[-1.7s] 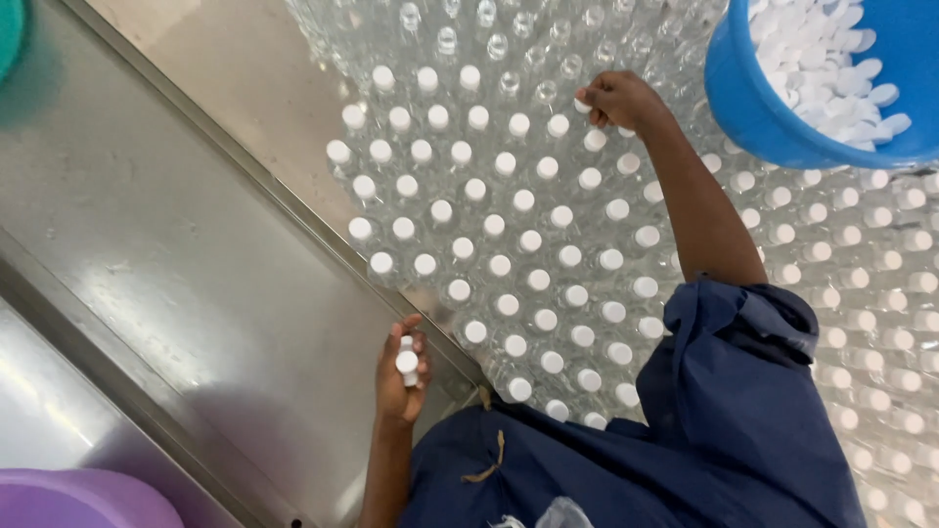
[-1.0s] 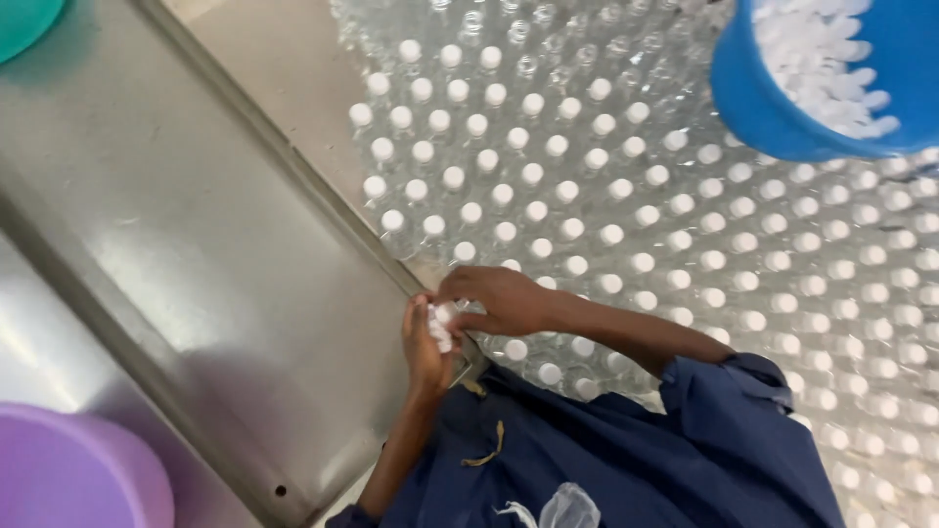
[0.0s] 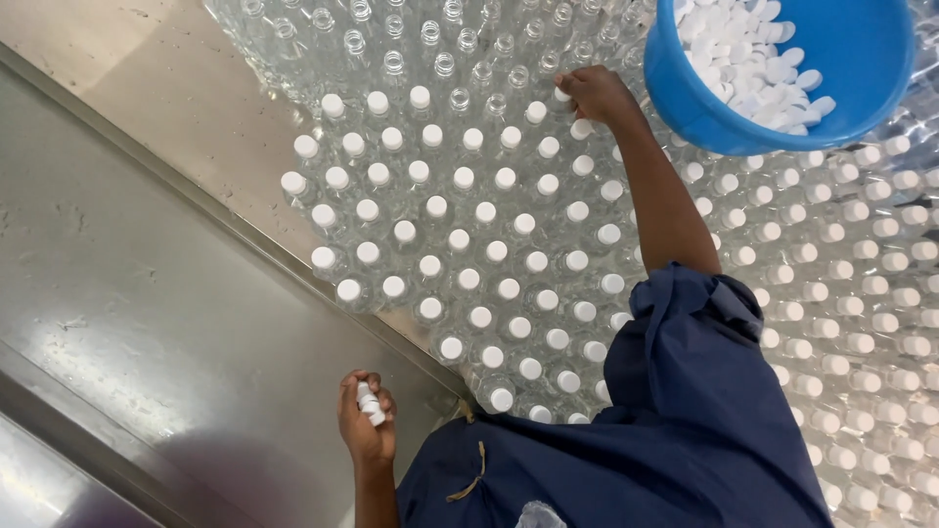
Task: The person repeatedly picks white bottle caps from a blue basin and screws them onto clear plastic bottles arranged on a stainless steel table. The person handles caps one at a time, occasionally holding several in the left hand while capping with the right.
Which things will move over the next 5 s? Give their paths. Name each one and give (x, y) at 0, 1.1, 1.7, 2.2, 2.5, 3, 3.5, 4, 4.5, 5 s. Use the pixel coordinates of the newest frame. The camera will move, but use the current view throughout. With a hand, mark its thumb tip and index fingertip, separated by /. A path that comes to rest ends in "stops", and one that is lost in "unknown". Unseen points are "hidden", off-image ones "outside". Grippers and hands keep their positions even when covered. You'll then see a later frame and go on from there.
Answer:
white bottle cap: hidden (433, 368) (617, 112) (608, 108) (609, 115) stops
handful of white bottle caps: (371, 403) (439, 396) (395, 406) (400, 402) (392, 396) (421, 391) (435, 413) (403, 411) (372, 424) (382, 406)
left hand: (353, 380)/(364, 378) (440, 367)/(424, 327) (382, 369)/(381, 344) (389, 366)/(389, 343) (382, 360)/(383, 343) (403, 355)/(419, 339) (396, 382)/(403, 347) (359, 381)/(395, 361) (336, 396)/(362, 386) (345, 380)/(374, 367)
right hand: (559, 76)/(564, 99) (432, 389)/(414, 364) (610, 117)/(615, 103) (610, 95)/(607, 120) (610, 103)/(616, 119) (577, 137)/(596, 100) (433, 425)/(423, 405) (481, 96)/(489, 80) (495, 81)/(509, 107) (493, 95)/(503, 103)

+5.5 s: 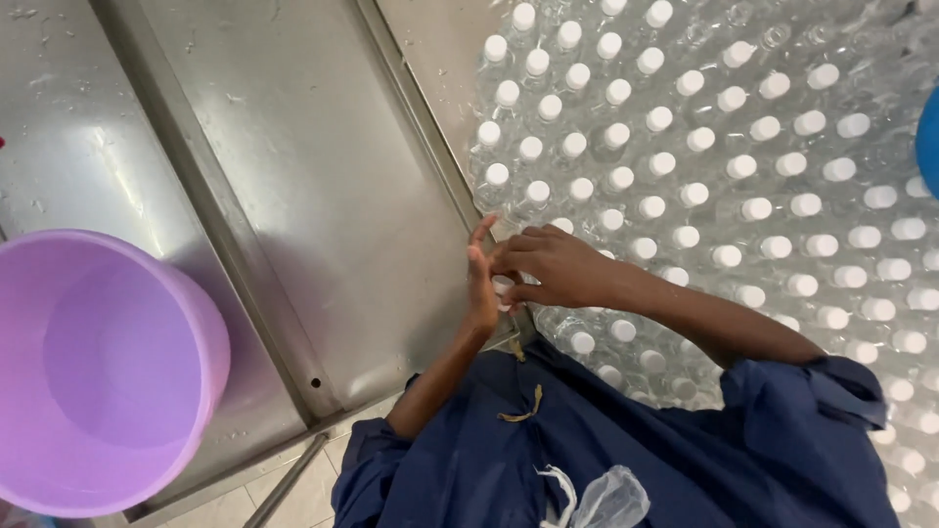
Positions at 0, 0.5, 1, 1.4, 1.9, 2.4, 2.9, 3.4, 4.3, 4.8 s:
white bottle cap: (503, 287) (572, 185) outside (697, 29) (693, 37) (686, 29) stops
white bottle cap: hidden (504, 298) (451, 299) (445, 291) (449, 276) (481, 299) (580, 211) (793, 20) (775, 34) (793, 30)
left hand: (466, 247)/(490, 219) (464, 245)/(490, 219) (411, 258)/(436, 242) (408, 251)/(432, 238) (419, 239)/(445, 231) (456, 242)/(487, 233) (449, 268)/(489, 254) (419, 273)/(443, 261) (423, 264)/(440, 255) (417, 285)/(437, 271)
right hand: (498, 302)/(500, 276) (583, 189)/(564, 188) outside/(723, 32) (697, 7)/(716, 46) (687, 25)/(690, 42) (630, 58)/(644, 22) (563, 202)/(560, 178) (780, 9)/(775, 19) (762, 34)/(770, 46) (460, 70)/(463, 73)

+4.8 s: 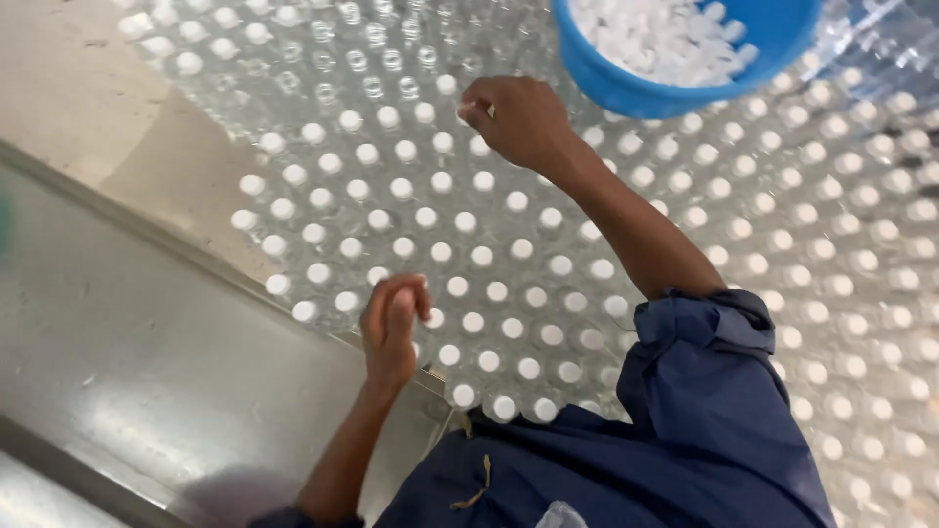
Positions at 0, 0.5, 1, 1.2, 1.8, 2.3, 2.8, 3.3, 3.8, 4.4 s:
handful of white bottle caps: hidden hidden hidden hidden hidden outside (729, 239) (548, 252) (458, 208) (391, 294)
white bottle cap: hidden hidden hidden hidden hidden hidden hidden hidden (631, 247) (797, 171)
left hand: (405, 293)/(424, 283) (707, 75)/(691, 72) (894, 270)/(862, 267) (914, 286)/(891, 275) outside outside (740, 198)/(755, 221) (543, 209)/(557, 233) (444, 175)/(454, 199) (378, 273)/(387, 290)
right hand: (464, 107)/(466, 110) (725, 132)/(739, 109) (915, 256)/(931, 254) (936, 267)/outside outside outside (709, 274)/(743, 257) (544, 303)/(550, 281) (623, 255)/(638, 230) (808, 170)/(796, 166)

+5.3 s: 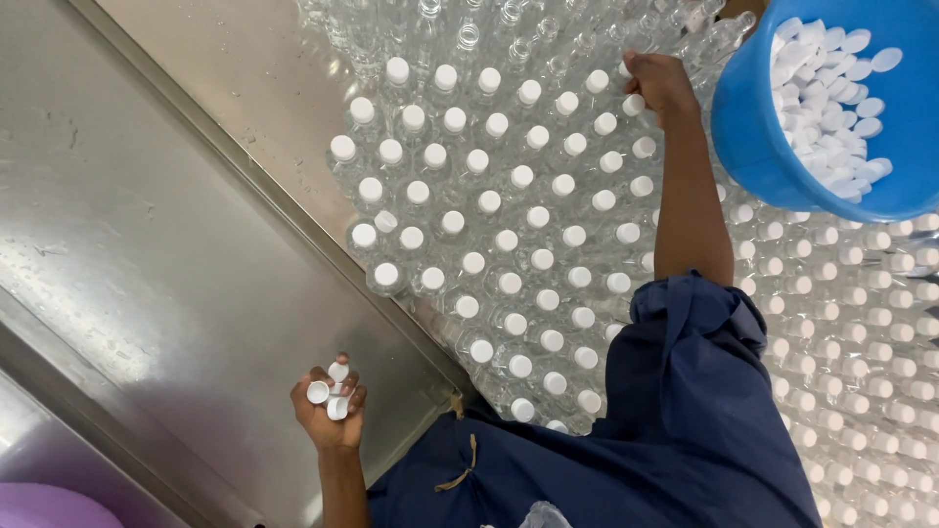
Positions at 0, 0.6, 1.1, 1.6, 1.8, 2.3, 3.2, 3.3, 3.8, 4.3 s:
handful of white bottle caps: (332, 392) (372, 347) (417, 380) (395, 382) (371, 389) (370, 375) (416, 366) (429, 373) (433, 380) (401, 387)
white bottle cap: hidden hidden (401, 377) (566, 78) (578, 46) (564, 60) stops
white bottle cap: hidden hidden hidden hidden hidden hidden hidden hidden (454, 203) (525, 40)
left hand: (309, 376)/(328, 388) (345, 324)/(373, 338) (373, 347)/(421, 357) (345, 359)/(394, 377) (321, 371)/(369, 387) (326, 356)/(370, 373) (364, 337)/(425, 367) (374, 339)/(448, 369) (382, 344)/(439, 373) (390, 365)/(400, 382)
right hand: (627, 53)/(620, 72) (634, 53)/(644, 44) (401, 397)/(379, 363) (576, 63)/(563, 61) (584, 35)/(578, 36) (562, 44)/(559, 59) (502, 121)/(502, 104) (440, 295)/(414, 263) (455, 185)/(448, 189) (525, 15)/(540, 53)

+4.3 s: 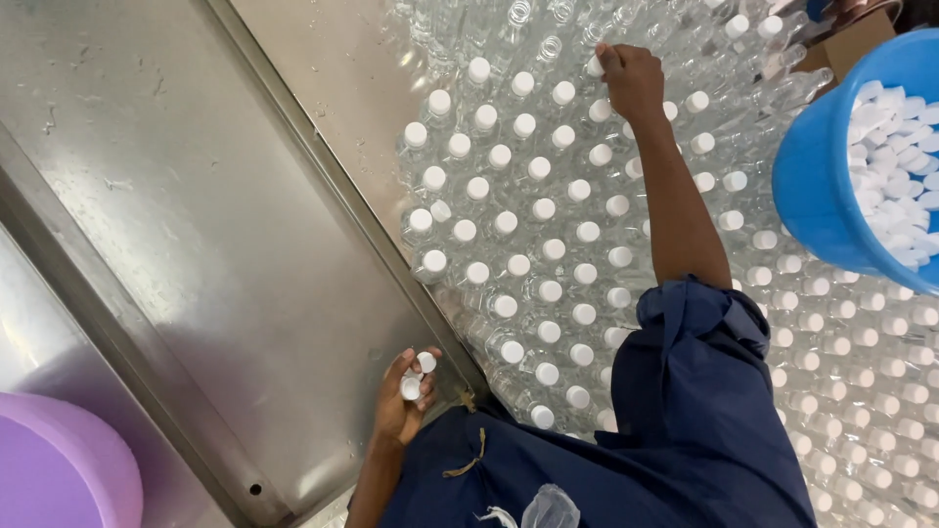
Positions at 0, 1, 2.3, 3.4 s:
handful of white bottle caps: (417, 377) (416, 359) (393, 361) (393, 350)
left hand: (410, 354)/(417, 372) (407, 335)/(411, 358) (385, 341)/(386, 361) (380, 331)/(385, 350)
right hand: (600, 42)/(607, 80) (499, 145)/(494, 139) (561, 32)/(546, 37) (547, 48)/(556, 55)

